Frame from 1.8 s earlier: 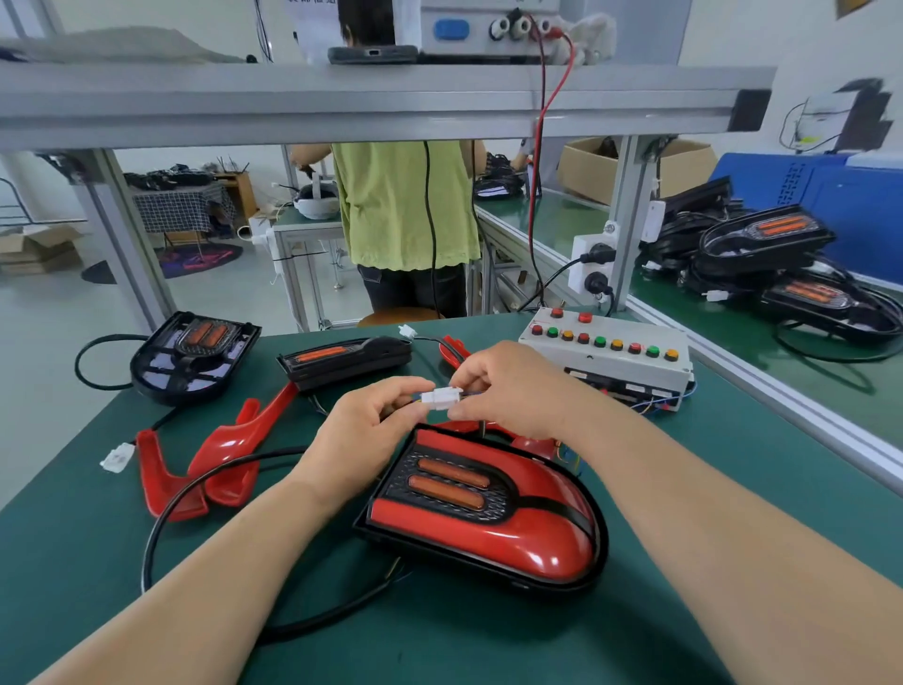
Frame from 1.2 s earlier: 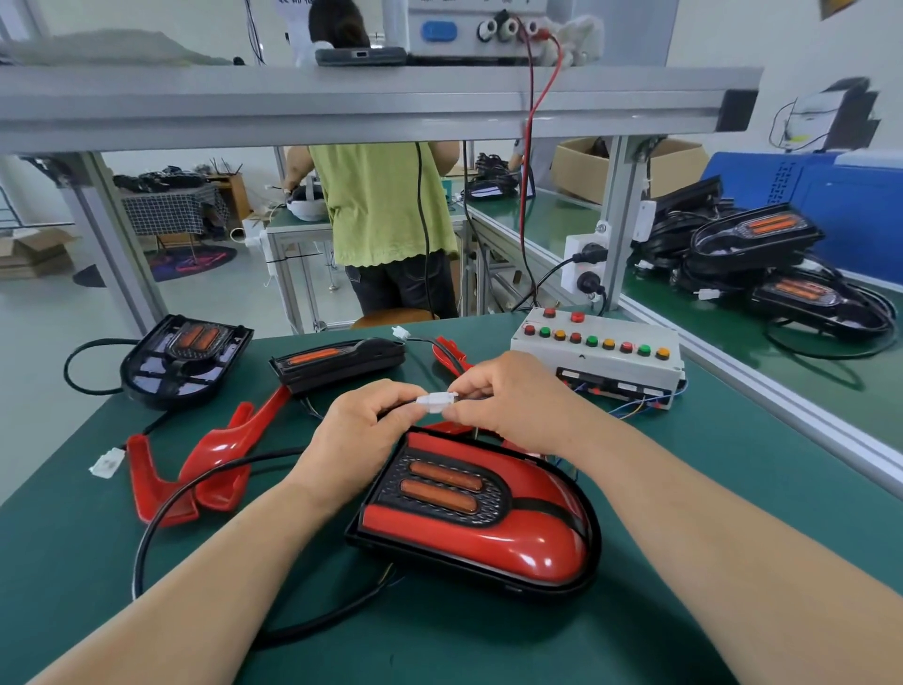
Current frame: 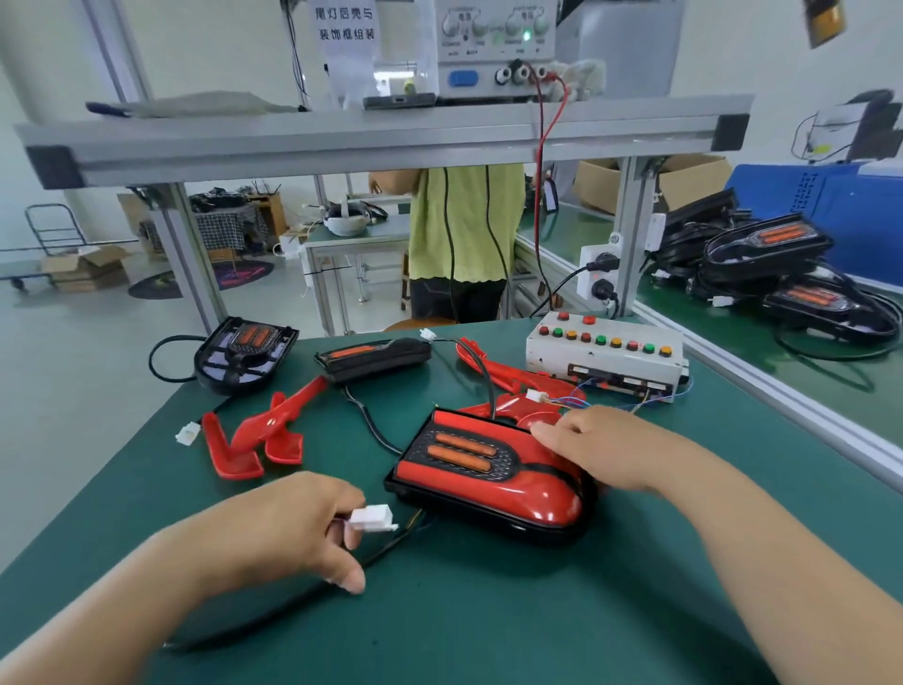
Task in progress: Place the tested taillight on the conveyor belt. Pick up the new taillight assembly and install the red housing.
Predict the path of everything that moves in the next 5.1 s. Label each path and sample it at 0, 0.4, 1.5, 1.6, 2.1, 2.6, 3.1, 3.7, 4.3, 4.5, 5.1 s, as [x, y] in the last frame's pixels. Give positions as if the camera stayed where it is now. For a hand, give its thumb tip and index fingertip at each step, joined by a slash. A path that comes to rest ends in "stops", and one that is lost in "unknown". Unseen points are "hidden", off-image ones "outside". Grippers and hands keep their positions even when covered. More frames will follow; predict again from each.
red and black taillight with cord: [492, 473] [494, 436] outside outside outside outside outside outside outside hidden hidden
left hand: [368, 586]/[345, 551] [366, 452]/[344, 463] [902, 167]/outside outside outside outside outside [831, 339]/[830, 359] [477, 293]/[482, 298] [405, 314]/[413, 318] [344, 377]/[336, 356]
right hand: [529, 424]/[578, 456] [552, 389]/[521, 417] outside outside outside outside outside outside [533, 321]/[548, 276] [468, 330]/[481, 287] [392, 459]/[405, 435]

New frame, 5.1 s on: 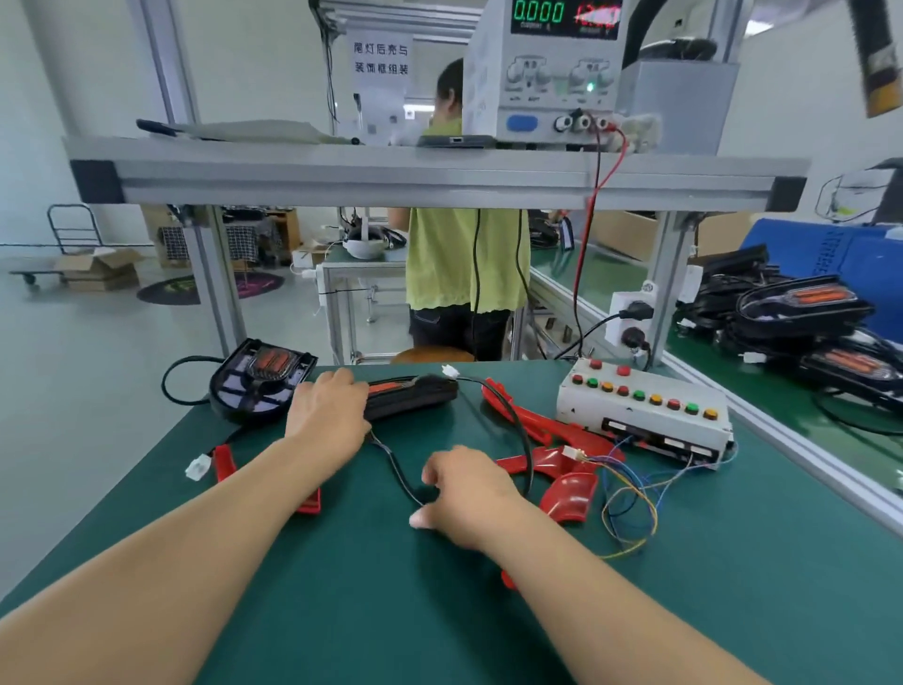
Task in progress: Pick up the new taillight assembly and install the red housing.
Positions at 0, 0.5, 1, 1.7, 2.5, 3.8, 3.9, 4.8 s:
black taillight assembly with cord: [395, 395] [368, 387] [438, 442] [466, 451] [495, 442] [491, 444] stops
red plastic housing piece: [560, 506] [560, 506] [560, 506] [560, 506] [472, 545] [509, 476] stops
left hand: [367, 415]/[360, 391] [338, 420]/[337, 389] [362, 504]/[377, 464] [560, 555]/[546, 539] [420, 470]/[440, 494] [446, 485]/[461, 454] [445, 483]/[463, 455] [452, 485]/[463, 460]
right hand: [417, 513]/[429, 485] [416, 534]/[397, 519] [511, 509]/[495, 524] [539, 419]/[507, 430] [573, 407]/[530, 416] stops

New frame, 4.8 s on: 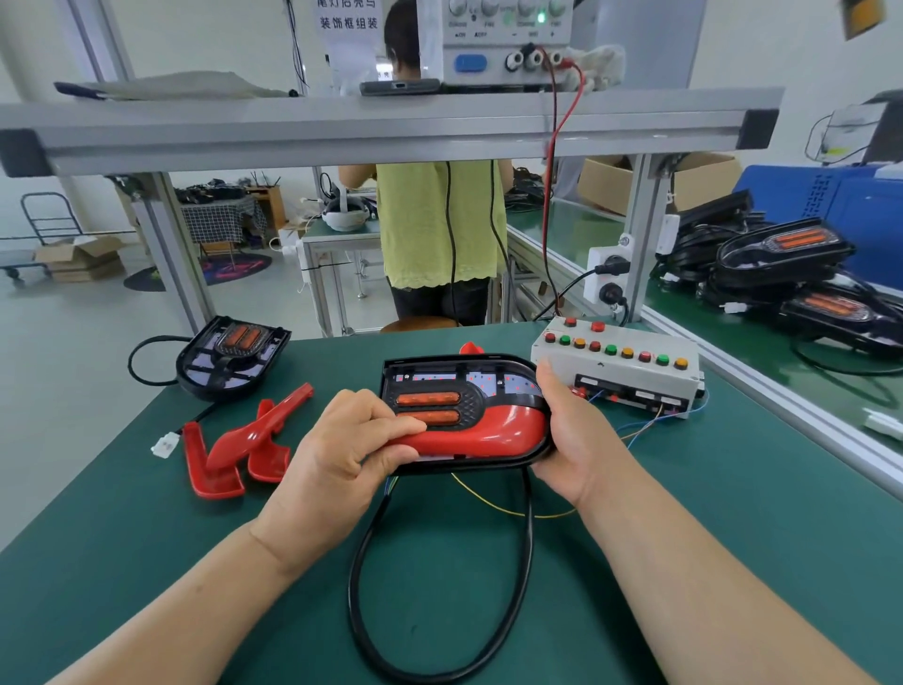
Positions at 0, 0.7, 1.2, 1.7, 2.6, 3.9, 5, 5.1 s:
red plastic housing piece: [477, 439] [476, 434] [480, 439] [482, 440] [477, 442] [465, 437] [457, 446] [458, 447]
left hand: [410, 446]/[422, 421] [403, 444]/[418, 419] [409, 456]/[420, 432] [412, 455]/[433, 426] [404, 454]/[427, 431] [395, 425]/[412, 451] [384, 446]/[408, 457] [391, 449]/[409, 457]
right hand: [533, 361]/[490, 373] [538, 364]/[493, 373] [536, 364]/[496, 377] [537, 367]/[492, 383] [527, 375]/[485, 376] [493, 414]/[478, 378] [492, 433]/[475, 386] [490, 437]/[474, 385]

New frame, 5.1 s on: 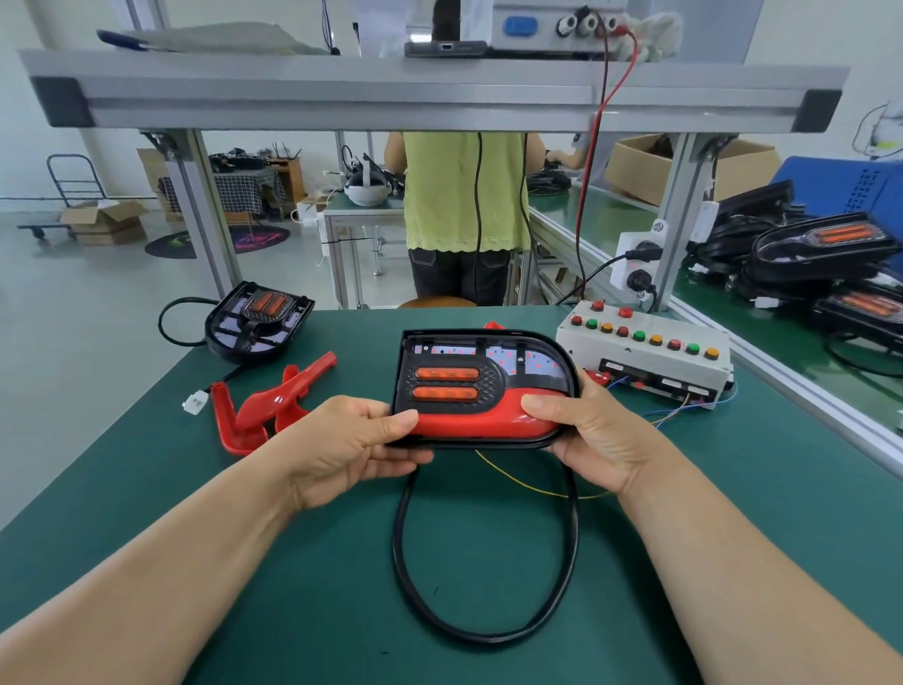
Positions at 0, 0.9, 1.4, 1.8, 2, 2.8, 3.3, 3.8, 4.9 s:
black taillight assembly with cord: [484, 388] [479, 393] [479, 396] [470, 410] [470, 421] [472, 393] [464, 431] stops
red plastic housing piece: [485, 421] [481, 422] [482, 427] [476, 438] [485, 443] [519, 425] [481, 460] stops
red plastic housing piece: [282, 395] [291, 385] [293, 359] [389, 350] [444, 389] [501, 397] [450, 365] [465, 373] [461, 379]
left hand: [419, 418]/[434, 428] [300, 372]/[291, 385] [279, 369]/[280, 378] [403, 347]/[406, 325] [449, 378]/[462, 352] [503, 450]/[497, 396] [394, 369]/[415, 349] [406, 378]/[430, 354] [419, 383]/[430, 353]
right hand: [519, 412]/[502, 362] [516, 396]/[498, 362] [515, 399]/[501, 366] [522, 368]/[493, 371] [514, 361]/[479, 371] [523, 351]/[503, 364] [555, 337]/[491, 363] [547, 341]/[494, 355] [504, 373]/[487, 373]

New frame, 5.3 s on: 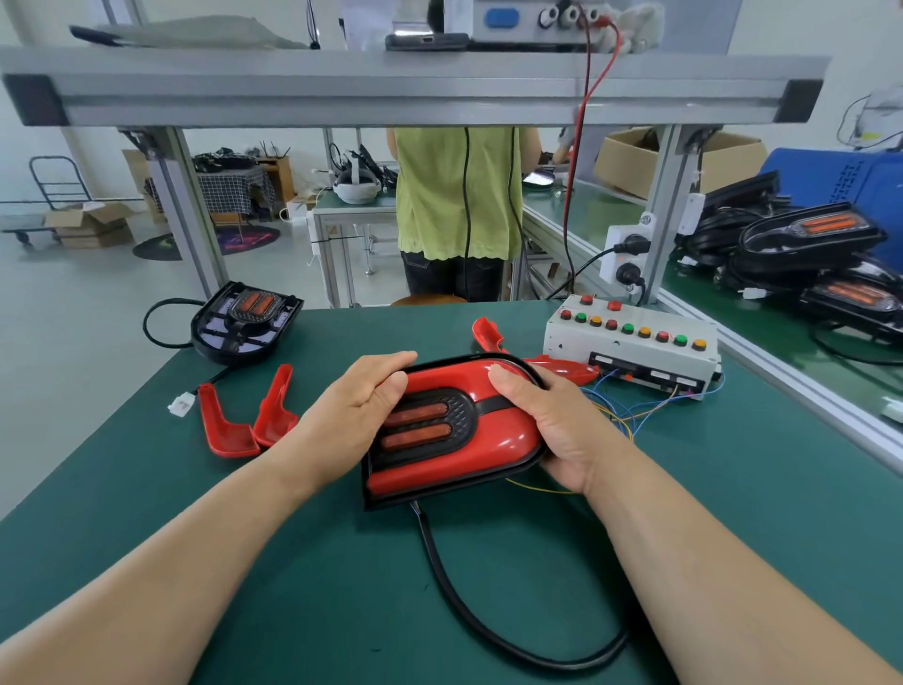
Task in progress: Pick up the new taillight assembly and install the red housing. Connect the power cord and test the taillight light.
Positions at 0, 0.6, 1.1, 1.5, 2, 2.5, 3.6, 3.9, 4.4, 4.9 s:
black taillight assembly with cord: [454, 428] [458, 426] [458, 426] [456, 427] [398, 373] [401, 401] [456, 467] stops
red plastic housing piece: [467, 456] [471, 456] [471, 457] [469, 457] [406, 379] [412, 403] [468, 474] stops
red plastic housing piece: [454, 377] [457, 377] [458, 377] [456, 378] [392, 331] [404, 360] [465, 429] stops
white test connector with colored wires: hidden hidden hidden hidden [486, 371] hidden hidden [550, 401] [558, 396] [503, 377]
left hand: [399, 374]/[417, 353] [388, 367]/[423, 388] [392, 368]/[407, 379] [393, 367]/[409, 382] [329, 342]/[341, 357] [349, 359]/[350, 370] [375, 360]/[358, 334] [366, 385]/[399, 373] [395, 374]/[421, 363] [460, 379]/[471, 370]
right hand: [488, 377]/[478, 371] [491, 378]/[478, 374] [490, 382]/[482, 372] [490, 379]/[478, 375] [476, 410]/[468, 434] [509, 397]/[505, 393] [474, 367]/[474, 384] [538, 402]/[556, 407] [578, 401]/[568, 408] [507, 381]/[505, 392]

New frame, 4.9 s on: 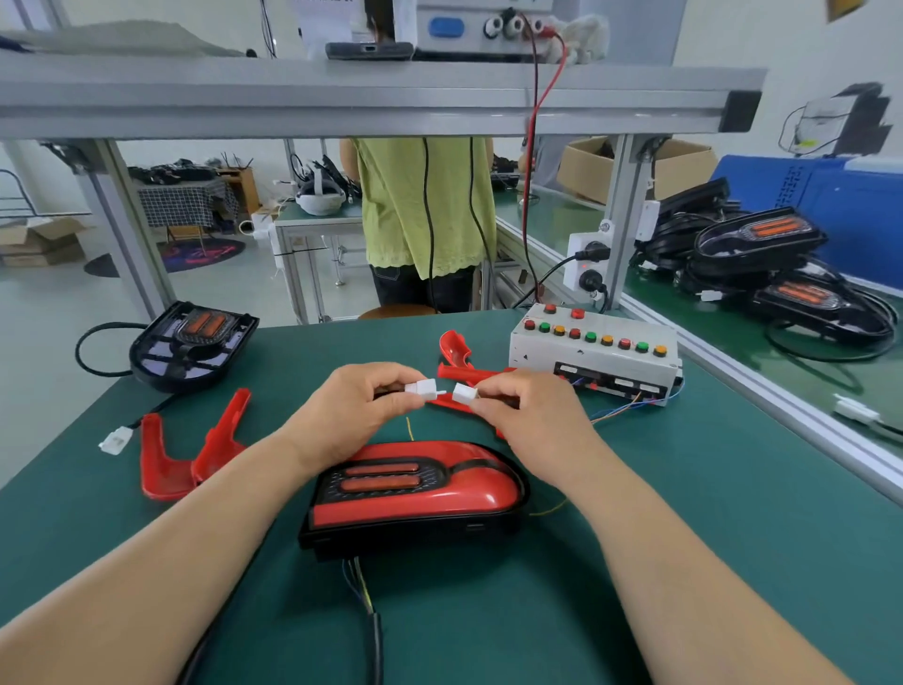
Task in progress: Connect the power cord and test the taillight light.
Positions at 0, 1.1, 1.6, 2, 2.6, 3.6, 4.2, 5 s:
white test connector with colored wires: [464, 394] [459, 395] [455, 399] [455, 407] [443, 406] [428, 407] stops
left hand: [421, 398]/[431, 388] [393, 348]/[412, 323] [413, 386]/[434, 390] [415, 388]/[438, 391] [419, 385]/[440, 396] [409, 395]/[411, 413] stops
right hand: [469, 398]/[467, 409] [468, 406]/[464, 393] [465, 413]/[457, 398] [468, 421]/[453, 409] [453, 417]/[443, 402] [511, 352]/[534, 370] [493, 354]/[521, 352] [538, 351]/[561, 317]

